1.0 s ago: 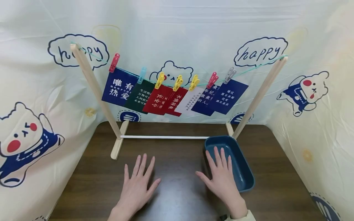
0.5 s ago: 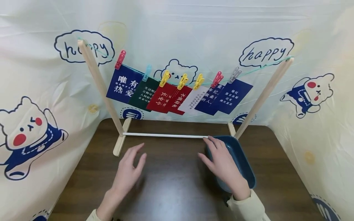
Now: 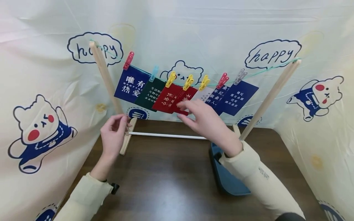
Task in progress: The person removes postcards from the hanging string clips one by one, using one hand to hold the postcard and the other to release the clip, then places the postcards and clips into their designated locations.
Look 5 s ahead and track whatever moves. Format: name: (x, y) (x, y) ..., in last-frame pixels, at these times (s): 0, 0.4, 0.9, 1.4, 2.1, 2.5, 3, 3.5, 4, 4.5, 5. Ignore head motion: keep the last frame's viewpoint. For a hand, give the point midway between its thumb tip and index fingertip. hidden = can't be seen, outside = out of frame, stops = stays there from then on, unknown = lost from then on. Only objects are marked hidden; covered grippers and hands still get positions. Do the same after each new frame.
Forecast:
blue postcard with four large characters: (132, 85) (132, 85) (132, 85) (135, 85) (132, 87) (128, 86) (116, 86) (120, 91) (143, 113) (160, 136) (172, 158)
red clothespin: (128, 61) (128, 61) (128, 61) (128, 63) (128, 64) (128, 60) (130, 55) (144, 66) (168, 88) (190, 110) (208, 133)
left hand: (121, 117) (107, 90) (112, 84) (116, 85) (111, 85) (107, 86) (96, 88) (101, 96) (124, 116) (143, 138) (157, 160)
right hand: (172, 114) (146, 81) (126, 53) (122, 55) (121, 55) (123, 51) (124, 46) (137, 60) (161, 83) (182, 108) (200, 130)

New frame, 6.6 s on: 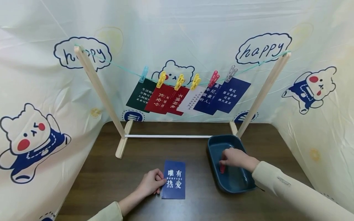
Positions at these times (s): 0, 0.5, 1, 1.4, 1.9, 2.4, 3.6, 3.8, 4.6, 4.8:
left hand: (160, 181) (161, 181) (162, 180) (161, 181) (160, 181) (160, 181) (134, 121) (127, 111) (126, 94) (127, 94)
right hand: (216, 164) (216, 165) (216, 166) (217, 165) (218, 165) (215, 161) (185, 105) (174, 95) (144, 69) (142, 69)

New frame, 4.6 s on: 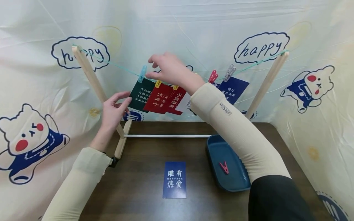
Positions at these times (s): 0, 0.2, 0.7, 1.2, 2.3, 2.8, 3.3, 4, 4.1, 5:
dark green postcard: (141, 95) (141, 95) (140, 96) (140, 96) (132, 92) (128, 96) (133, 104) (150, 123) (153, 126) (168, 160)
light blue clothespin: (142, 74) (142, 74) (143, 75) (143, 75) (145, 67) (153, 69) (170, 74) (186, 89) (187, 92) (205, 126)
left hand: (124, 94) (125, 94) (125, 97) (123, 96) (111, 96) (107, 101) (113, 109) (130, 128) (133, 131) (153, 165)
right hand: (142, 68) (140, 69) (137, 70) (138, 70) (141, 63) (150, 64) (167, 72) (181, 87) (183, 90) (199, 126)

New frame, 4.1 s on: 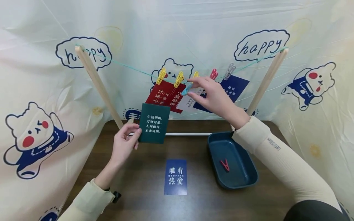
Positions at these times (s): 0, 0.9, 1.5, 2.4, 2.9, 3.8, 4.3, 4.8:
dark green postcard: (154, 123) (169, 157) (175, 172) (175, 177) stops
light blue clothespin: (187, 90) (205, 124) (219, 145) (231, 163) stops
left hand: (135, 128) (154, 162) (160, 175) (161, 180) (161, 180) (158, 177) (152, 153) (144, 134)
right hand: (183, 88) (199, 123) (212, 144) (223, 160) (224, 164) (220, 156) (208, 136) (192, 110)

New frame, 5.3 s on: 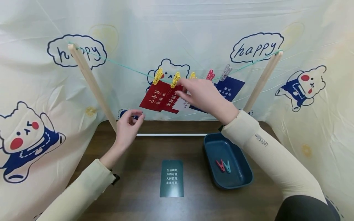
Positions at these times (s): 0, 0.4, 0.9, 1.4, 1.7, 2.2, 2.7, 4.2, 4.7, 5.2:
red postcard with six large characters: (155, 96) (155, 96) (155, 96) (157, 98) (156, 97) (155, 96) (151, 95) (156, 118) (158, 132) (167, 159)
yellow clothespin: (158, 77) (158, 77) (158, 77) (157, 77) (157, 76) (158, 74) (159, 70) (192, 89) (203, 112) (211, 135)
left hand: (138, 114) (135, 101) (141, 100) (141, 102) (140, 101) (138, 101) (133, 102) (137, 125) (143, 141) (152, 165)
right hand: (171, 91) (160, 72) (156, 73) (153, 74) (154, 74) (154, 71) (156, 67) (189, 90) (199, 114) (206, 134)

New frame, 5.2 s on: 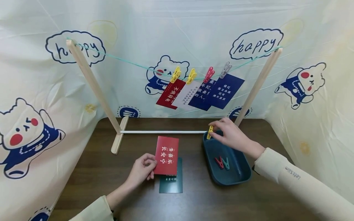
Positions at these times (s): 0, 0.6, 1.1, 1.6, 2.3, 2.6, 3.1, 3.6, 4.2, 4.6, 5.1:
red postcard with six large characters: (166, 156) (171, 171) (172, 173) stops
yellow clothespin: (210, 132) (216, 157) (216, 168) (219, 173) stops
left hand: (151, 161) (157, 176) (157, 179) (156, 179) (156, 180) (156, 180) (154, 172) (155, 142) (153, 118) (152, 104) (155, 98)
right hand: (205, 130) (209, 155) (209, 165) (211, 169) (210, 165) (210, 162) (205, 150) (195, 127) (187, 101) (180, 82) (174, 71)

